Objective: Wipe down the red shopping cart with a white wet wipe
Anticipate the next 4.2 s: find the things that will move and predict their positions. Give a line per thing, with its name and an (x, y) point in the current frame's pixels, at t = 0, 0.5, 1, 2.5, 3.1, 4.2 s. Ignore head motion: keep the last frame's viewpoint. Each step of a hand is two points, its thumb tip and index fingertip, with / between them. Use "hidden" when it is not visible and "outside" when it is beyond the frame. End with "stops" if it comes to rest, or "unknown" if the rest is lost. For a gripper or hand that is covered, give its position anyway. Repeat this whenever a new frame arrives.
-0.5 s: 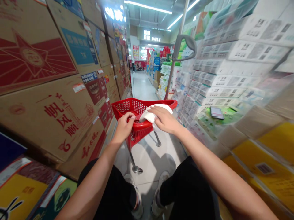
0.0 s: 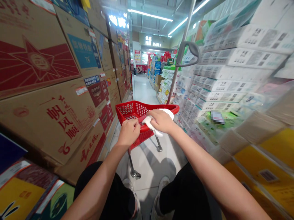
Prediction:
white wet wipe: (158, 120) (164, 120) (156, 118) (163, 122) (154, 124) (161, 122)
left hand: (137, 124)/(136, 129) (121, 124)/(121, 129) (133, 120)/(135, 119) (135, 118)/(134, 122) stops
right hand: (152, 119)/(149, 117) (162, 115)/(160, 113) (139, 123)/(139, 119) (164, 115)/(162, 111) (148, 118)/(148, 113) (160, 114)/(160, 112)

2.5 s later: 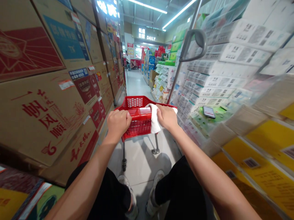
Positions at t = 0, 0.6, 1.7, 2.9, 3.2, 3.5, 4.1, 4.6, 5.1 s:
white wet wipe: (157, 117) (147, 119) (155, 117) (162, 118) (154, 113) (154, 118) (153, 114) (159, 118) (146, 118)
right hand: (158, 110)/(156, 106) (141, 113)/(141, 109) (153, 109)/(154, 107) (164, 110)/(164, 111) (143, 116)/(141, 109) (149, 112)/(148, 107) (137, 118)/(134, 111) (159, 108)/(159, 109) (139, 113)/(139, 109)

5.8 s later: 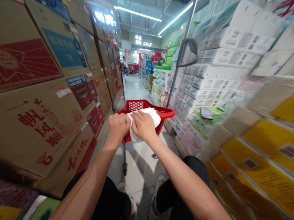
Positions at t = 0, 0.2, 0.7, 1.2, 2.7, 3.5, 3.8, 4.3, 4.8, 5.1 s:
white wet wipe: (148, 117) (146, 121) (150, 119) (153, 120) (148, 121) (146, 121) (154, 121) (146, 121) (146, 118) (154, 122)
right hand: (134, 122)/(131, 115) (141, 117)/(140, 111) (142, 120)/(140, 112) (154, 112)/(152, 109) (142, 114)/(141, 112) (139, 114)/(139, 113) (152, 111)/(151, 110) (140, 120)/(137, 113) (137, 127)/(133, 118) (151, 117)/(149, 110)

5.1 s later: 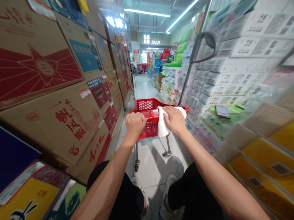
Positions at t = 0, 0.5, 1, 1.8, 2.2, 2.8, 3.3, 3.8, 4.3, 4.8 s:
white wet wipe: (166, 120) (161, 119) (163, 116) (157, 118) (169, 119) (162, 119) (161, 116) (167, 119) (161, 118) (167, 119)
right hand: (163, 115)/(161, 108) (154, 117)/(151, 111) (150, 116)/(150, 113) (146, 113)/(149, 114) (165, 108)/(166, 109) (157, 113)/(156, 109) (150, 116)/(148, 113) (165, 108)/(165, 110) (149, 119)/(145, 113) (168, 111)/(166, 108)

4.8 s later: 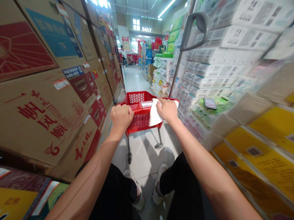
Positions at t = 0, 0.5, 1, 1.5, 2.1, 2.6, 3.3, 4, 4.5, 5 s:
red shopping cart: (140, 113) (139, 112) (138, 113) (139, 112) (141, 112) (142, 111) (142, 111) (147, 113) (149, 116) (147, 117)
white wet wipe: (158, 112) (149, 113) (155, 112) (156, 113) (151, 111) (161, 110) (158, 116) (177, 113) (176, 113) (155, 129)
left hand: (130, 109)/(130, 112) (131, 110)/(131, 112) (130, 109)/(131, 112) (130, 109)/(130, 112) (128, 109)/(128, 112) (126, 107)/(127, 111) (125, 109)/(126, 101) (147, 117)/(141, 114) (142, 113)/(131, 118) (131, 112)/(121, 117)
right hand: (158, 103)/(157, 100) (141, 107)/(139, 103) (150, 103)/(148, 101) (153, 101)/(153, 102) (143, 108)/(143, 102) (162, 104)/(162, 104) (155, 108)/(156, 103) (185, 107)/(178, 108) (173, 105)/(169, 106) (150, 119)/(153, 121)

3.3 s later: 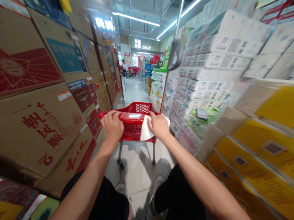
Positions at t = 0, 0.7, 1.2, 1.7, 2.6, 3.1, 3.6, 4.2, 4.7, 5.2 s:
red shopping cart: (136, 122) (141, 124) (143, 126) (141, 127) (140, 128) (140, 128) (141, 128) (141, 128) (138, 128) (141, 127)
white wet wipe: (151, 126) (168, 124) (167, 123) (149, 139) (151, 139) (152, 138) (157, 138) (143, 137) (165, 137) (138, 137)
left hand: (121, 119)/(122, 113) (140, 128)/(135, 124) (136, 124)/(126, 128) (126, 122)/(117, 127) (118, 122)/(110, 127) (120, 121)/(112, 127) (121, 121)/(112, 127) (119, 120)/(111, 126) (116, 121)/(109, 126) (123, 121)/(115, 126)
right hand: (148, 119)/(149, 114) (175, 118)/(170, 119) (165, 116)/(161, 118) (144, 129)/(147, 131) (146, 132)/(150, 133) (146, 132)/(148, 131) (153, 132)/(154, 132) (140, 129)/(140, 132) (163, 129)/(163, 133) (136, 127)/(136, 131)

